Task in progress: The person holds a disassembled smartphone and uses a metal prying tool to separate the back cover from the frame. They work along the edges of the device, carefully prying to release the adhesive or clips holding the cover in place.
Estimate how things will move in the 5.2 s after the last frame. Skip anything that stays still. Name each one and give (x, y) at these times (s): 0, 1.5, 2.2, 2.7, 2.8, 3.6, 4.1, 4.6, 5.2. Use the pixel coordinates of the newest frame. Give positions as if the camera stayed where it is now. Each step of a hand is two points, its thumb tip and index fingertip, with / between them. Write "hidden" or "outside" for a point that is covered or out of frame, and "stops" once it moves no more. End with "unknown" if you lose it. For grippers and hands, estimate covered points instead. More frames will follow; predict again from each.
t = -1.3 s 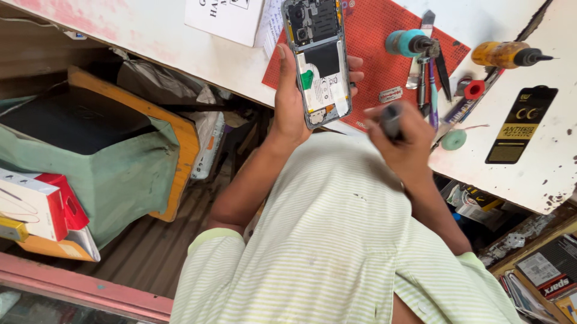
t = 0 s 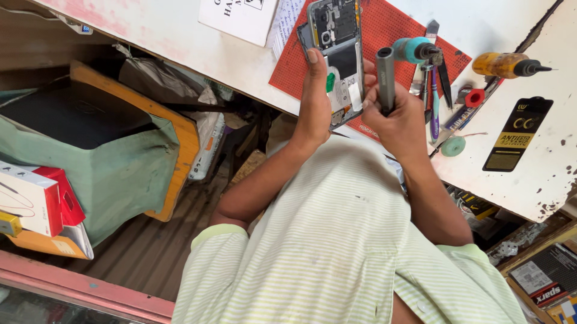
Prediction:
opened smartphone with exposed battery: (338, 61) (353, 55) (311, 37) (297, 30) (310, 31) (339, 30) (297, 26) (328, 53) (360, 92)
grey pen-shaped electric screwdriver: (386, 81) (374, 122) (371, 71) (389, 70) (382, 92) (350, 100) (362, 56) (432, 79) (477, 110)
left hand: (308, 54)/(359, 57) (324, 85)/(345, 57) (290, 52)/(310, 31) (265, 47)/(299, 12) (279, 48)/(317, 17) (311, 60)/(334, 38) (270, 45)/(293, 14) (269, 53)/(325, 36) (330, 80)/(359, 49)
right hand: (364, 103)/(370, 103) (358, 123)/(362, 104) (355, 87)/(363, 81) (361, 81)/(362, 72) (354, 100)/(357, 91) (339, 105)/(346, 92) (351, 69)/(352, 68) (405, 93)/(415, 61) (433, 101)/(476, 85)

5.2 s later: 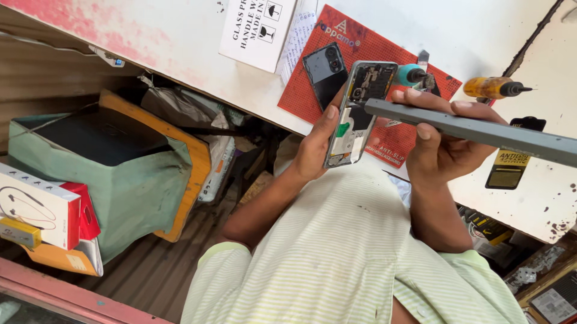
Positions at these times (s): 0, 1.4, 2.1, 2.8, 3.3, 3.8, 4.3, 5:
opened smartphone with exposed battery: (359, 115) (354, 113) (354, 113) (353, 112) (343, 105) (350, 109) (333, 105) (339, 142)
grey pen-shaped electric screwdriver: (464, 129) (449, 132) (450, 130) (450, 124) (454, 118) (382, 90) (370, 78) (461, 87)
left hand: (332, 105)/(357, 78) (333, 105)/(346, 76) (333, 105)/(344, 76) (331, 103)/(345, 73) (323, 97)/(337, 72) (339, 106)/(346, 74) (322, 102)/(322, 76) (333, 131)/(322, 102)
right hand: (424, 121)/(462, 107) (408, 121)/(441, 111) (409, 118)/(445, 107) (408, 113)/(441, 106) (416, 107)/(448, 98) (355, 103)/(373, 90) (353, 96)/(373, 78) (436, 87)/(465, 67)

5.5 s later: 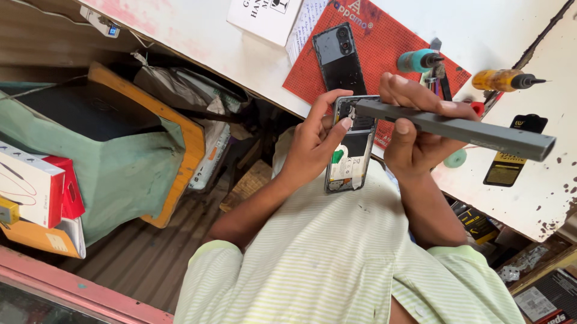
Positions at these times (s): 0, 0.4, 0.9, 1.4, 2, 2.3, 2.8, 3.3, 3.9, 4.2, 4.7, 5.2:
opened smartphone with exposed battery: (352, 144) (355, 143) (356, 143) (359, 146) (357, 147) (357, 149) (358, 149) (358, 145) (366, 150) (368, 158) (336, 143) (332, 146)
grey pen-shaped electric screwdriver: (449, 127) (459, 127) (460, 124) (462, 132) (460, 128) (461, 128) (462, 128) (485, 112) (406, 86) (402, 83) (387, 46) (451, 81)
left hand: (349, 123)/(349, 94) (351, 123)/(351, 94) (353, 122)/(353, 91) (357, 124)/(358, 90) (355, 125)/(355, 92) (355, 126)/(355, 93) (356, 125)/(356, 94) (355, 120)/(354, 90) (373, 129)/(367, 87) (378, 130)/(369, 87) (330, 119)/(323, 88) (327, 119)/(320, 100)
right hand: (403, 117)/(445, 104) (414, 114)/(456, 101) (413, 113)/(454, 102) (413, 116)/(452, 107) (411, 118)/(449, 106) (412, 118)/(451, 106) (413, 118)/(455, 104) (454, 111)/(498, 90) (378, 104)/(401, 89) (379, 103)/(401, 88) (374, 72)/(387, 61) (426, 89)/(442, 70)

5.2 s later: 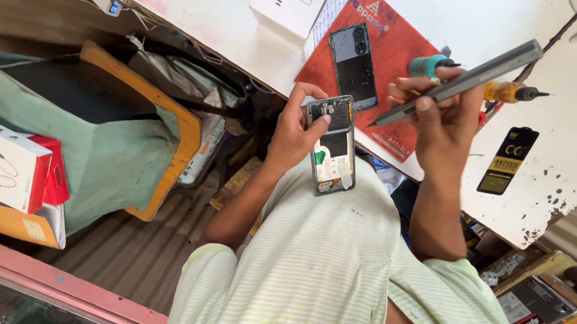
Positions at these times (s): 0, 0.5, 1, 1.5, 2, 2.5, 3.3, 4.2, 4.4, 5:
opened smartphone with exposed battery: (333, 145) (342, 148) (343, 150) (344, 150) (345, 150) (345, 150) (348, 149) (341, 151) stops
grey pen-shaped electric screwdriver: (455, 86) (451, 131) (444, 133) (451, 129) (453, 129) (458, 127) (438, 108) (475, 133) (473, 132) (448, 148)
left hand: (329, 118)/(323, 98) (343, 122)/(339, 98) (345, 122)/(339, 100) (346, 123)/(342, 100) (346, 123)/(342, 101) (348, 122)/(343, 100) (353, 122)/(347, 97) (353, 115)/(349, 106) stops
right hand: (431, 93)/(447, 75) (406, 119)/(441, 108) (398, 122)/(430, 114) (402, 120)/(435, 111) (404, 118)/(438, 108) (412, 120)/(448, 106) (399, 116)/(403, 106) (428, 117)/(465, 112) (426, 117)/(464, 110) (406, 131)/(436, 125)

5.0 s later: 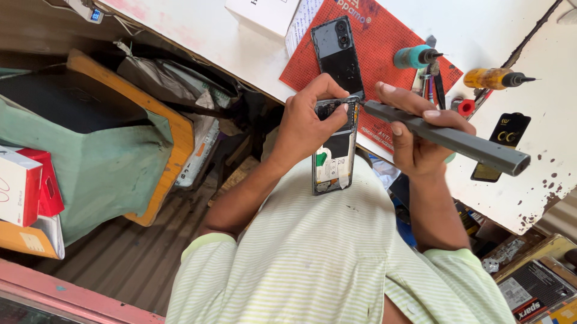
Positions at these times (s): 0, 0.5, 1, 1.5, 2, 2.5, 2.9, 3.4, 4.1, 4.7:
grey pen-shaped electric screwdriver: (442, 136) (449, 130) (454, 129) (457, 130) (471, 130) (478, 112) (420, 94) (422, 116) (445, 146) (441, 153)
left hand: (346, 108)/(341, 98) (347, 106)/(343, 98) (348, 107)/(342, 97) (349, 109)/(343, 99) (352, 109)/(356, 92) (349, 92)/(352, 90) (354, 81)/(363, 78) (344, 80)/(352, 77) (352, 108)/(360, 95) (353, 109)/(361, 95)
right hand: (398, 120)/(428, 112) (401, 116)/(432, 110) (403, 116)/(436, 110) (408, 119)/(441, 111) (421, 118)/(462, 106) (430, 103)/(468, 94) (389, 88)/(412, 77) (389, 105)/(416, 98) (401, 136)/(432, 130) (398, 143)/(429, 135)

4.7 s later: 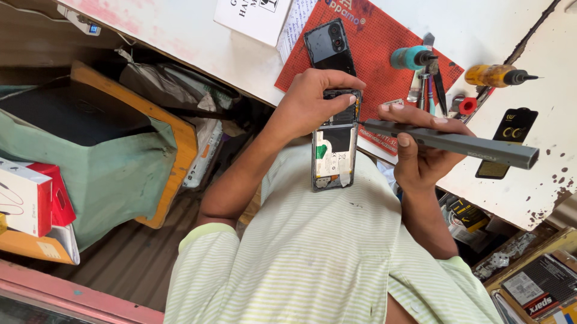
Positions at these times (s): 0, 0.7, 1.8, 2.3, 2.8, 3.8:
opened smartphone with exposed battery: (336, 140) (338, 140) (338, 111) (376, 83) (369, 80) (379, 88)
grey pen-shaped electric screwdriver: (447, 141) (441, 143) (379, 125) (375, 121) (370, 117) (420, 94)
left hand: (353, 99)/(361, 84) (353, 98)/(363, 83) (335, 63)/(346, 56) (323, 41)/(354, 35) (341, 23)/(363, 19) (370, 65)/(371, 34)
right hand: (401, 132)/(434, 122) (395, 132)/(424, 122) (377, 126)/(359, 123) (361, 129)/(381, 92) (360, 121)/(377, 84) (405, 113)/(370, 101)

